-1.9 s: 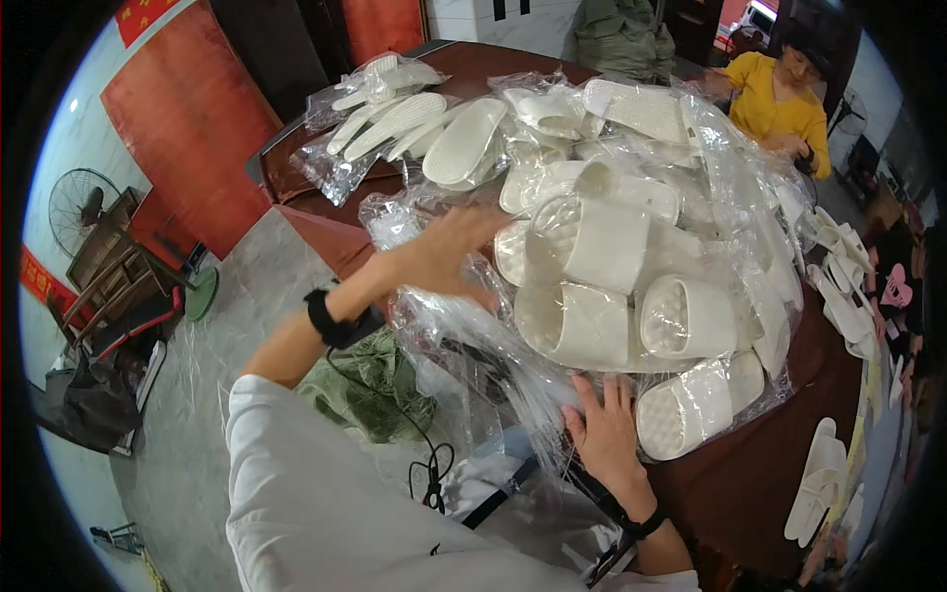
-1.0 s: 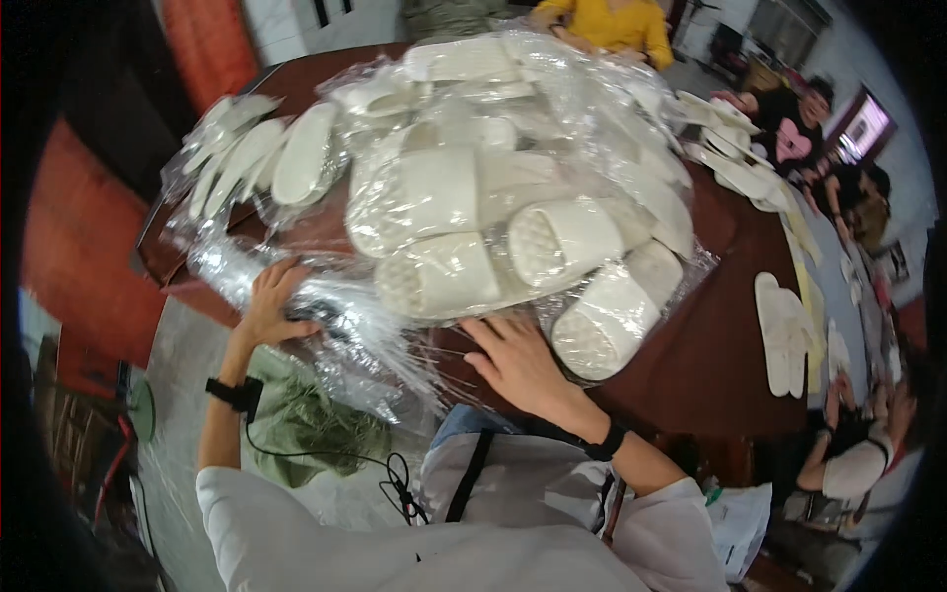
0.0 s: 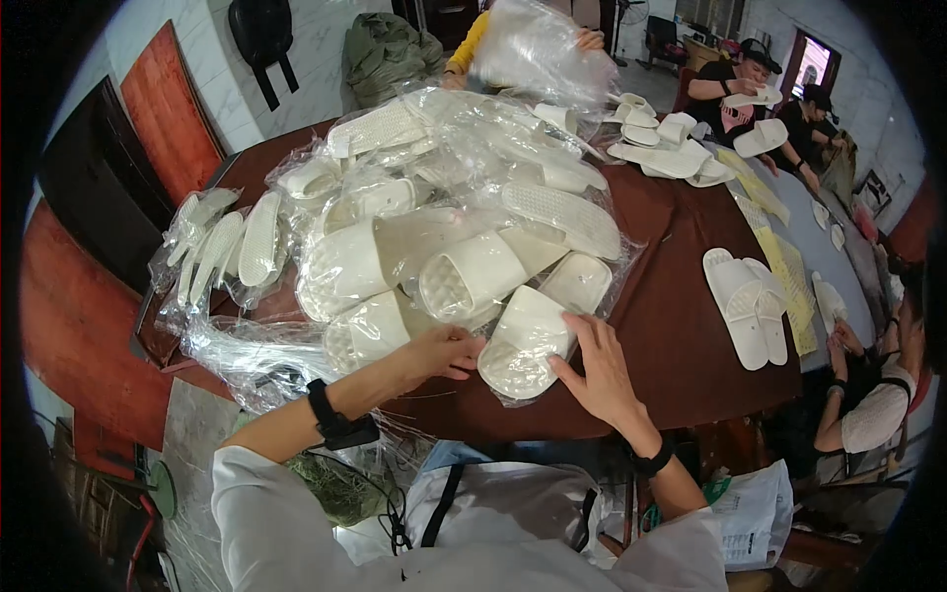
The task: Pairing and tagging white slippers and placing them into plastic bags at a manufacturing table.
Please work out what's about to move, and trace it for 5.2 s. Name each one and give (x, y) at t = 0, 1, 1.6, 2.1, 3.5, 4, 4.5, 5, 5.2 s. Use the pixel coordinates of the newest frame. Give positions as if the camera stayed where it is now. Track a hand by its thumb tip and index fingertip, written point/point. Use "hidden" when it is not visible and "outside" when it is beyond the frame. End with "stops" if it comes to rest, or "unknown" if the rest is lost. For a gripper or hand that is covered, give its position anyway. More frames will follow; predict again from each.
white slipper: (543, 326) (463, 310) (441, 383) stops
white slipper: (488, 274) (479, 222) (437, 270) stops
clear plastic bag: (521, 299) (468, 268) (219, 213) (219, 359) (575, 365) (592, 371) (625, 384) (650, 401) (656, 396)
left hand: (480, 346)/(476, 345) (415, 149)/(406, 174) (110, 145)/(123, 116) (137, 342)/(158, 326) (538, 281)/(535, 276) (598, 289)/(583, 280) (633, 309)/(630, 278) (609, 385)/(628, 327) (612, 376)/(636, 318)
right hand: (554, 360)/(570, 314) (569, 388)/(578, 358) (560, 390)/(564, 363) (577, 406)/(573, 382) (660, 379)/(649, 371) (661, 422)/(662, 420) (712, 404)/(708, 405) (724, 377)/(736, 352) (688, 358)/(700, 320)

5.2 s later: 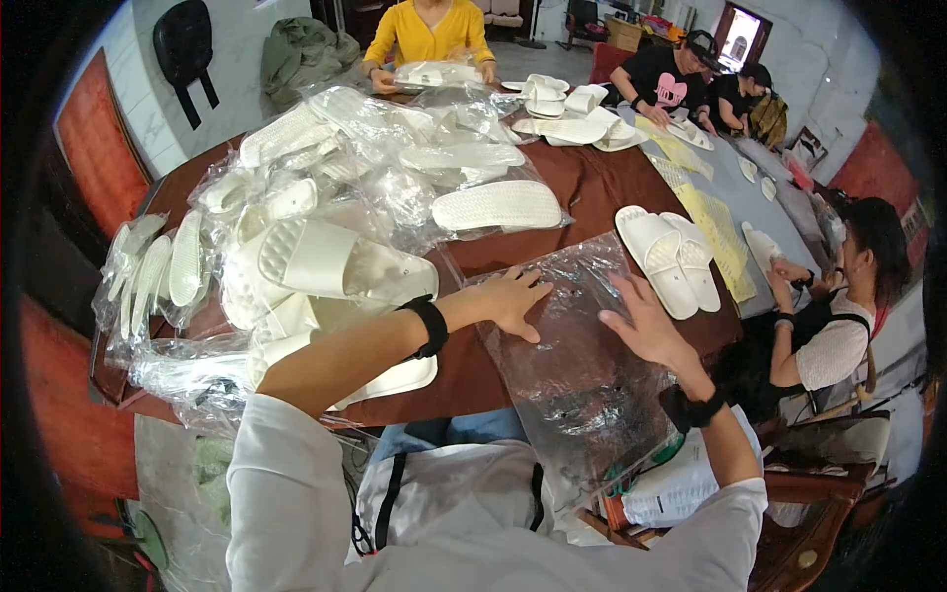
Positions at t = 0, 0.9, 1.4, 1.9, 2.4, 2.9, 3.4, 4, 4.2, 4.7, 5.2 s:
white slipper: (377, 376) (377, 376) (377, 376) (377, 376) (342, 361) (364, 341) (481, 336) (468, 363) (468, 363) (467, 359) (639, 273)
white slipper: (348, 263) (348, 263) (348, 263) (348, 263) (329, 269) (352, 275) (494, 283) (508, 309) (508, 301) (523, 300) (681, 234)
clear plastic bag: (582, 358) (580, 310) (537, 318) (537, 318) (537, 318) (537, 318) (537, 318) (537, 318) (537, 318) (537, 318) (564, 302)
left hand: (534, 344)/(551, 284) (552, 260)/(537, 230) (405, 343)/(440, 292) (200, 368)/(215, 314) unknown
right hand: (608, 315)/(616, 276) (567, 249)/(586, 221) (568, 334)/(563, 315) (367, 337)/(370, 285) (343, 332)/(333, 318) (378, 313)/(374, 301) (505, 314)/(508, 305) (554, 330)/(548, 319) (531, 345)/(534, 325) (509, 337)/(516, 320) (685, 250)/(689, 257)

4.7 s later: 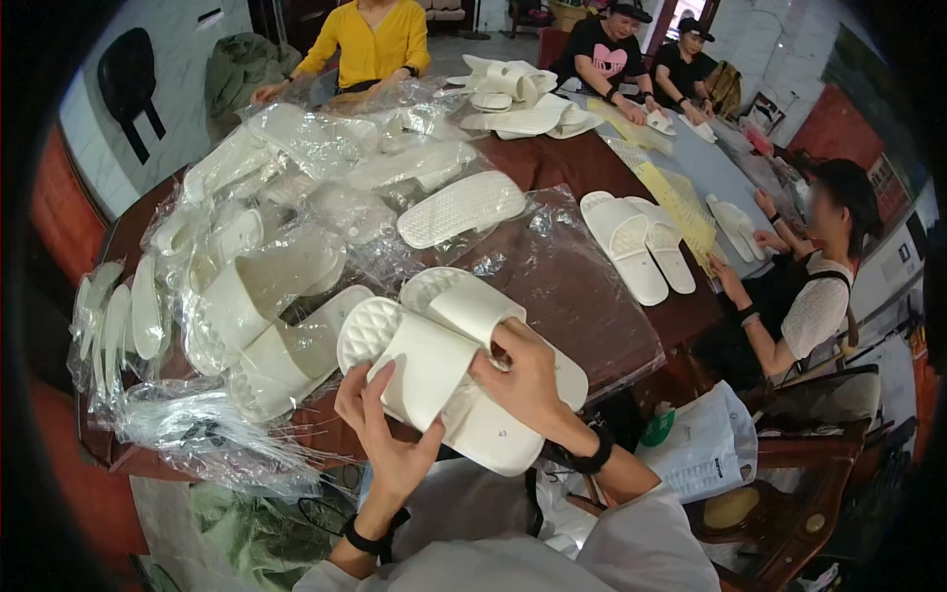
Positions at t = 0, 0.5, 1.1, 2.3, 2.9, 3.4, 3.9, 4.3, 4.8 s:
white slipper: (436, 382) (606, 263) (597, 215) (598, 213) (598, 213) hidden hidden hidden hidden
white slipper: (485, 318) (648, 219) (646, 246) (671, 214) (671, 214) hidden hidden hidden hidden
clear plastic bag: (570, 289) (532, 307) (539, 300) (524, 349) stops
white slipper: (460, 209) (460, 209) (460, 209) (422, 275) (418, 274) (414, 189) (322, 153) (280, 335) (345, 369)
white slipper: (417, 166) (417, 166) (417, 166) (433, 210) (433, 211) (473, 200) (436, 141) (363, 212) (404, 338)
clear plastic bag: (436, 188) (436, 188) (436, 188) (424, 246) (419, 247) (432, 201) (362, 126) (349, 99) (285, 129)
left hand: (432, 416)/(388, 367) (542, 405)/(528, 353) (542, 415)/(540, 367) (481, 344)/(489, 313) (499, 335)/(513, 295) (398, 130)/(406, 116) outside outside unknown
right hand: (476, 353)/(482, 333) (653, 235)/(658, 242) (617, 187)/(624, 182) (448, 369)/(438, 356) (496, 253)/(500, 260) (507, 177)/(505, 173) (520, 136)/(532, 127) (416, 241)/(423, 210) (452, 266)/(447, 237)

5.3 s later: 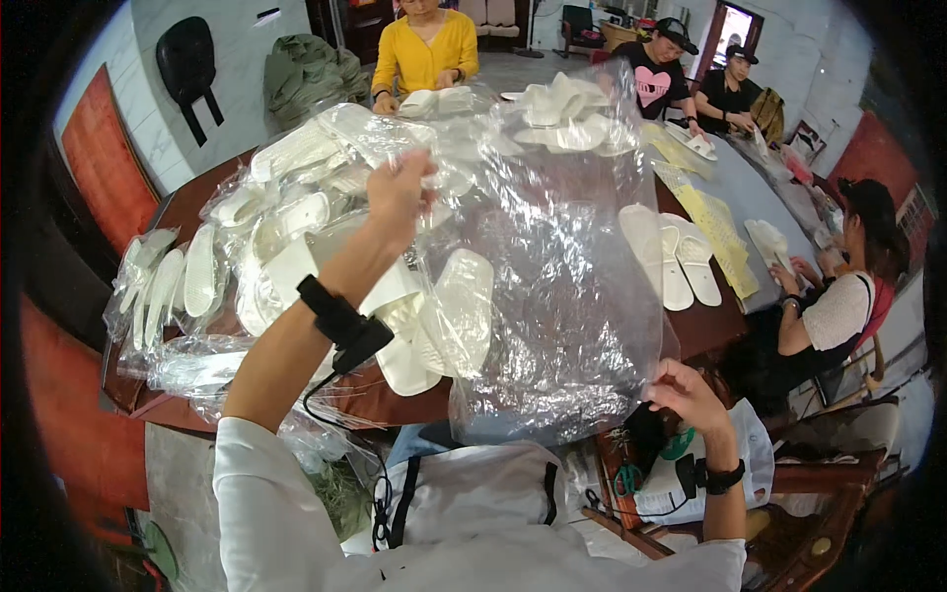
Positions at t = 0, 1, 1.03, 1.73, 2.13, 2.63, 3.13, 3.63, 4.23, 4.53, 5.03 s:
white slipper: (400, 333) (400, 333) (400, 333) (400, 333) (400, 333) (400, 333) (400, 333) (399, 320) (429, 401) (431, 393) (422, 387)
white slipper: (459, 314) (459, 314) (459, 314) (459, 314) (459, 314) (459, 314) (459, 314) (461, 301) (576, 356) (533, 355) (502, 364)
clear plastic bag: (545, 266) (577, 308) (574, 309) (576, 296) (576, 302) (575, 301) (567, 286) stops
left hand: (424, 149)/(426, 158) (476, 222)/(455, 205) (476, 223)/(455, 204) (468, 218)/(458, 207) (477, 213)/(462, 202) (447, 268)/(457, 239) (355, 337)/(349, 296) (386, 313)/(370, 263) (419, 389)/(417, 326) (421, 384)/(414, 334) (415, 387)/(403, 336)
right hand: (649, 392)/(652, 383) (673, 333)/(683, 330) (677, 329)/(690, 322) (571, 411)/(584, 406) (576, 431)/(578, 421) (573, 359)/(585, 325) (495, 384)/(494, 340) (501, 337)/(489, 305) (616, 294)/(614, 295) (555, 290)/(552, 299) (529, 360)/(524, 342)

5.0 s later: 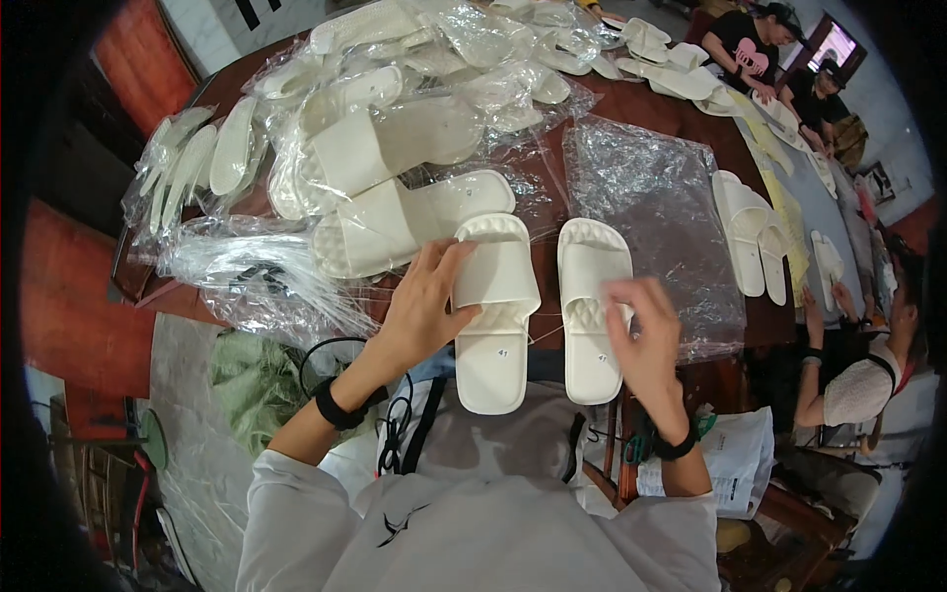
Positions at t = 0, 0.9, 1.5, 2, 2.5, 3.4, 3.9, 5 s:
white slipper: (493, 312) (496, 312) (493, 312) (539, 322) (740, 315) (752, 260) stops
white slipper: (593, 308) (599, 291) (599, 283) (633, 277) (797, 291) (779, 237) (780, 257) (780, 257)
left hand: (472, 305)/(474, 244) (466, 319)/(464, 264) (463, 310)/(449, 252) (506, 341)/(483, 271) (618, 367)/(637, 320) (618, 392)/(648, 356) (560, 503)/(599, 473) (336, 320)/(303, 270)
right hand: (610, 306)/(612, 286) (562, 348)/(567, 341) (546, 332)/(580, 299) (581, 315)/(592, 301) (772, 303)/(778, 311) (770, 268)/(786, 257) (504, 322)/(497, 297) (404, 279)/(416, 228)

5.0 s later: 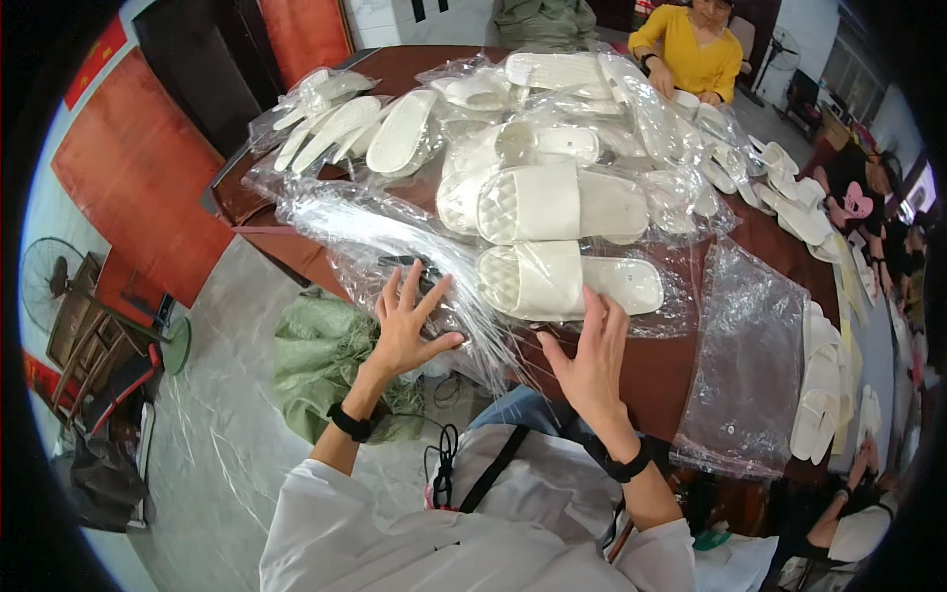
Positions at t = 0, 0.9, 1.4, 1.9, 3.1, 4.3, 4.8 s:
bundle of white tag strings in clear wrap: (392, 255) (522, 296) (574, 323) stops
white slipper: (568, 281) (640, 296) (617, 304) (623, 299) (606, 243) stops
white slipper: (562, 206) (635, 231) (626, 231) (642, 225) (625, 187) stops
clear plastic bag: (580, 244) (649, 269) (633, 273) (628, 263) (362, 93) (518, 345) (585, 350)
left hand: (461, 340)/(448, 282) (588, 389)/(579, 334) (530, 269)/(507, 275) (560, 194)/(553, 192) outside (496, 167)/(514, 173) (537, 253)/(549, 243)
right hand: (552, 332)/(584, 293) (659, 309)/(666, 298) (612, 369)/(626, 342) (604, 378)/(623, 353) (605, 376)/(621, 356) (647, 400)/(657, 378) (698, 433)/(706, 421)

